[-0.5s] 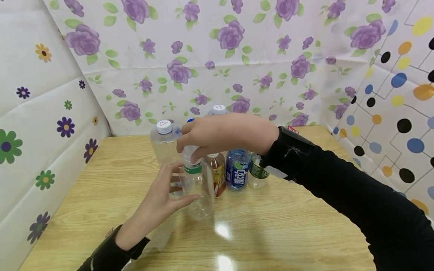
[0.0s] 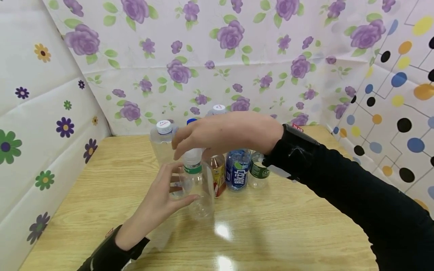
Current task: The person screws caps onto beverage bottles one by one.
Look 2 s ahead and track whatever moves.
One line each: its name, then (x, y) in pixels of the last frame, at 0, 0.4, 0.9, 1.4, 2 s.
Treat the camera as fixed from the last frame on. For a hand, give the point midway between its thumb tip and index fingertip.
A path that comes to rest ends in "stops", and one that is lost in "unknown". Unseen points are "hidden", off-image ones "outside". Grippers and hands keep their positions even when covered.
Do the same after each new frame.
clear plastic bottle with green neck label: (199, 189) (198, 190) (198, 190) (197, 190) (171, 209)
white bottle cap: (192, 155) (190, 156) (191, 157) (190, 158) (158, 177)
left hand: (189, 179) (189, 180) (189, 181) (189, 181) (169, 189)
right hand: (189, 161) (188, 159) (187, 160) (188, 159) (194, 175)

